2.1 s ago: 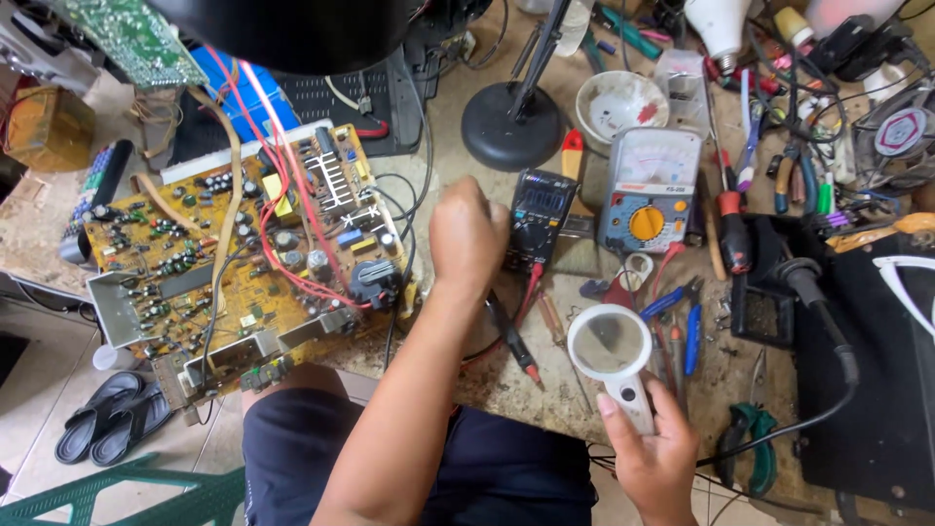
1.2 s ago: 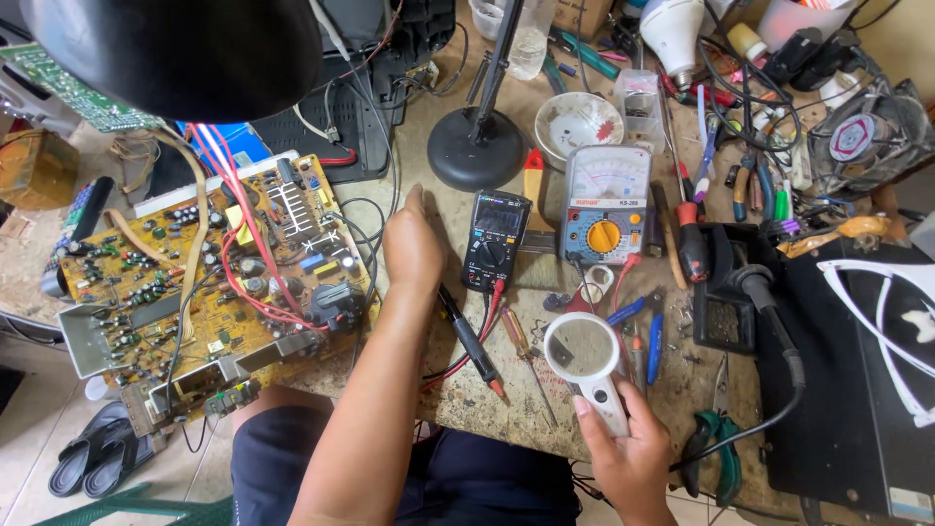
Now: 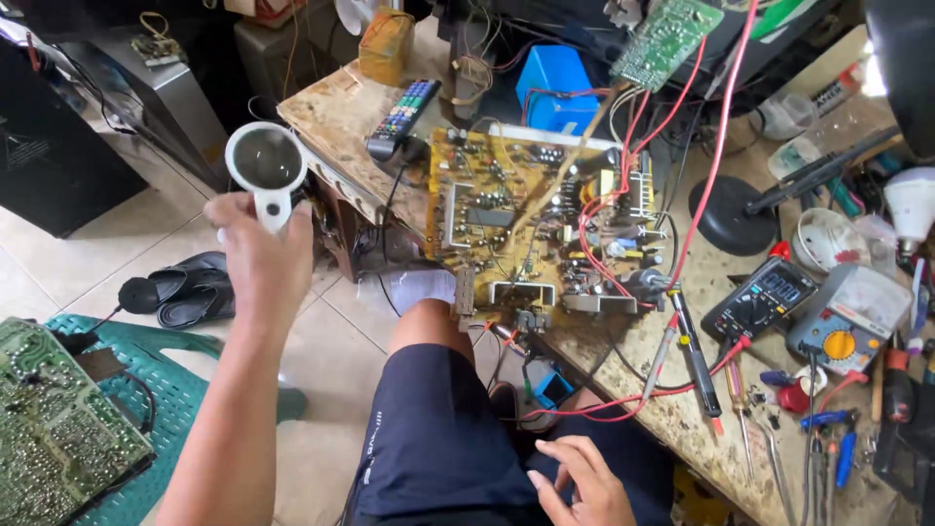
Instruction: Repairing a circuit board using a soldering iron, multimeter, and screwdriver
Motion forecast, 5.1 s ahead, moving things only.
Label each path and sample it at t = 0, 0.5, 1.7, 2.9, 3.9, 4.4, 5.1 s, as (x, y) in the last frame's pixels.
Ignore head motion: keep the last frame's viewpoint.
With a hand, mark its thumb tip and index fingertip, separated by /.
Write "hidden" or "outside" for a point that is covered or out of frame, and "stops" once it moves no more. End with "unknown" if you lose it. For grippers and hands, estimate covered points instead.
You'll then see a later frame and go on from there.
white magnifying glass: (267, 172) (327, 105) (377, 106) stops
large green and yellow circuit board: (544, 219) (544, 219) (532, 231) (551, 211) (567, 195) stops
left hand: (300, 207)/(260, 209) (327, 129)/(297, 117) (430, 208)/(429, 210) (403, 231)/(401, 226) (395, 216)/(389, 208) (367, 117)/(361, 108) (691, 371)/(703, 341)
right hand: (533, 476)/(537, 448) (683, 382)/(685, 360) (644, 329)/(645, 287) (679, 228)/(678, 239) (700, 341)/(711, 322) (835, 458)/(850, 451) (928, 475)/outside

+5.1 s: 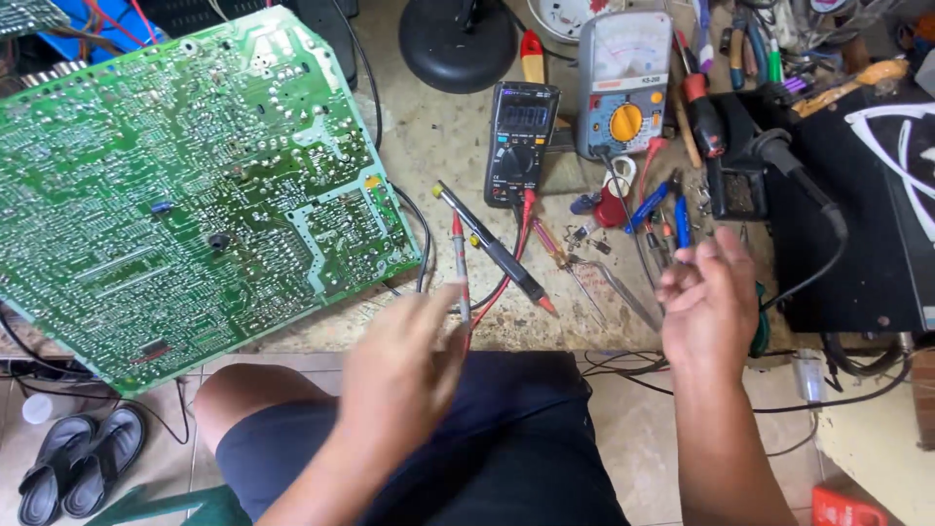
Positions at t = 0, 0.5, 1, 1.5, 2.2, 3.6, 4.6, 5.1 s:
black and yellow desoldering pump: (494, 248) (464, 204) (498, 221) (448, 316) (179, 393) (148, 365) (197, 301) (193, 307)
grey soldering iron: (792, 168) (792, 168) (797, 174) (764, 215) (472, 211) (471, 261) stops
left hand: (455, 323)/(450, 283) (525, 249)/(513, 251) (526, 271)/(515, 259) (442, 386)/(441, 313) (167, 438)/(204, 374) (93, 380)/(172, 355) (188, 295)/(204, 278) (181, 296)/(186, 285)
right hand: (705, 256)/(721, 231) (815, 185)/(821, 172) (826, 197)/(824, 174) (762, 277)/(799, 253) (503, 222)/(498, 208) (495, 270)/(490, 256) (493, 267)/(487, 254) (501, 267)/(493, 254)

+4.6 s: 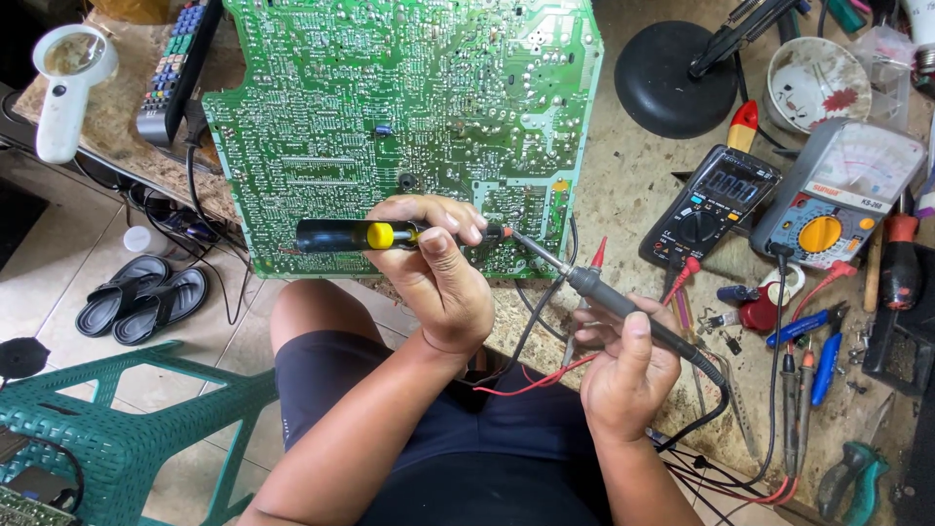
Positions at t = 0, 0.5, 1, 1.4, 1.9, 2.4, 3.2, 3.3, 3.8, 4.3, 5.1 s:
black and yellow desoldering pump: (397, 234) (395, 238) (386, 239) (377, 233) (399, 227) (379, 225) (377, 227) (385, 226) (400, 222) (389, 248) (396, 209)
left hand: (426, 233)/(427, 219) (416, 230)/(415, 220) (371, 235)/(415, 242) (399, 225)/(398, 221) (417, 221)/(412, 211) (376, 230)/(417, 231) (402, 219)/(401, 218) (408, 219)/(408, 217) (421, 217)/(414, 204) (345, 276)/(432, 269) (424, 199)/(415, 192)

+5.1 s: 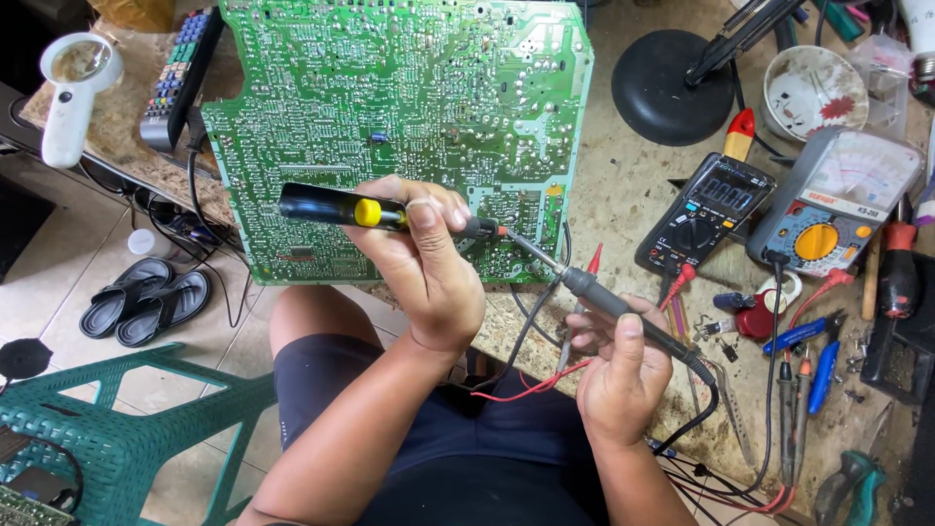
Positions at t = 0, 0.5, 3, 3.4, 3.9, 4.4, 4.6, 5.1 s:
black and yellow desoldering pump: (389, 215) (422, 201) hidden (254, 361) (182, 440) (141, 415) (135, 422) (161, 415)
grey soldering iron: (603, 298) (615, 298) outside hidden hidden hidden hidden hidden
left hand: (416, 205)/(407, 198) (401, 203)/(401, 200) (119, 162)/(109, 171) (253, 283)/(239, 291) (293, 313)/(304, 325) (203, 331)/(218, 341) (204, 336)/(218, 346) (220, 329)/(230, 339)
right hand: (632, 322)/(623, 305) (641, 325)/(629, 305) outside (781, 431)/(835, 430) (272, 427)/(255, 425) (281, 419)/(297, 409) (290, 400)/(295, 394) (313, 396)/(314, 384)

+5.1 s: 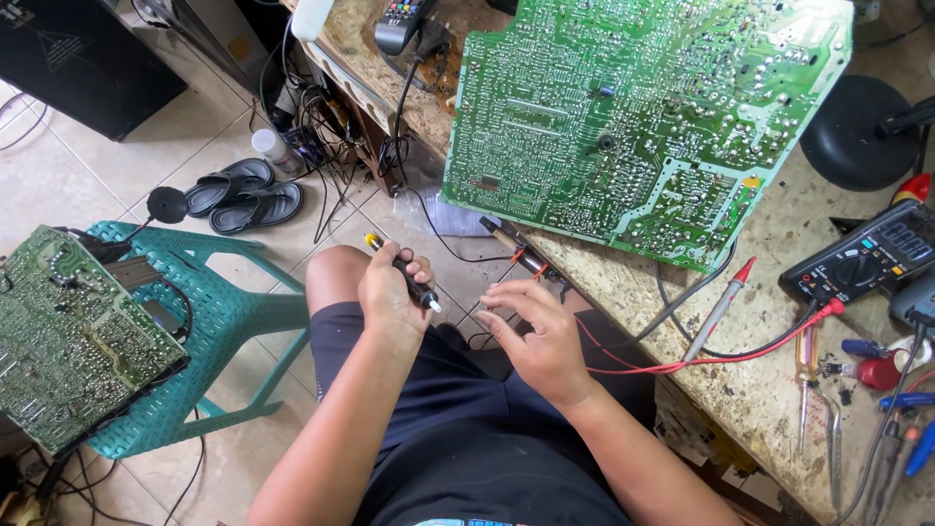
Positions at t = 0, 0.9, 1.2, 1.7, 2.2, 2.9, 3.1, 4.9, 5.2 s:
large green and yellow circuit board: (636, 120) (636, 120) (636, 120) (636, 120) (636, 120) (592, 206) (561, 233) (456, 127) (470, 130)
black and yellow desoldering pump: (403, 273) (418, 270) (410, 263) outside (386, 3) stops
left hand: (392, 243)/(399, 254) (400, 240)/(405, 252) (374, 225)/(401, 239) (385, 3)/outside (405, 51)/(421, 32) (382, 178)/(389, 159) (310, 177)/(326, 163) (409, 236)/(400, 217) unknown
right hand: (480, 312)/(484, 302) (468, 321)/(467, 318) (461, 342)/(466, 321) (514, 354)/(515, 340) (786, 227)/(797, 184) (730, 300)/(740, 291) (703, 341)/(765, 300) (932, 444)/outside outside

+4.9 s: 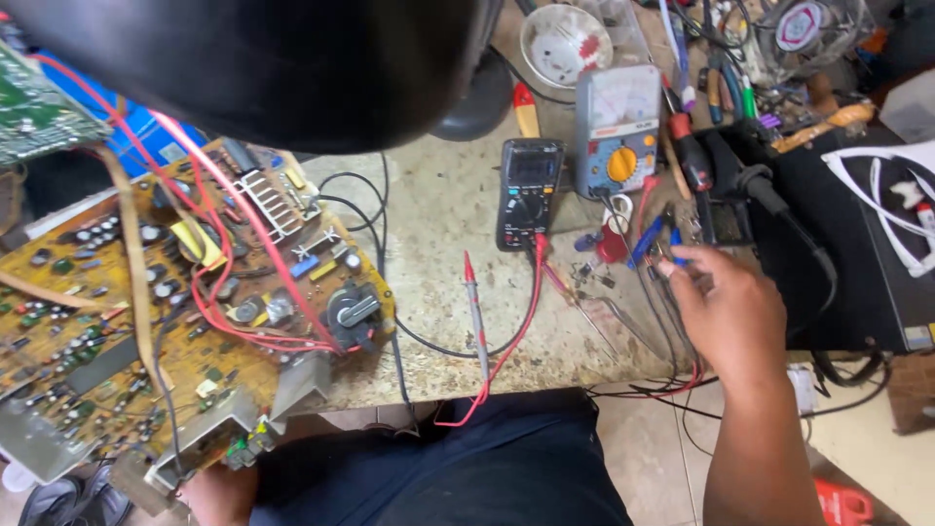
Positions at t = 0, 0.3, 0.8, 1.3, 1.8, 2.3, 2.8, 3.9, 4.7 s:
large green and yellow circuit board: (175, 314) (187, 309) (207, 301) (230, 291) (247, 290) (216, 304) (222, 297) (213, 308) (185, 315)
metal tweezers: (631, 324) (631, 324) (626, 313) (680, 300) (549, 246) (315, 214) (335, 208) (498, 206) (407, 185)
right hand: (666, 269)/(671, 258) (692, 265)/(696, 260) (626, 329)/(630, 311) (669, 299)/(682, 276) (543, 264)/(523, 228) (296, 220)/(287, 212) (319, 213)/(310, 204) (489, 224)/(479, 241) (382, 214)/(378, 197)

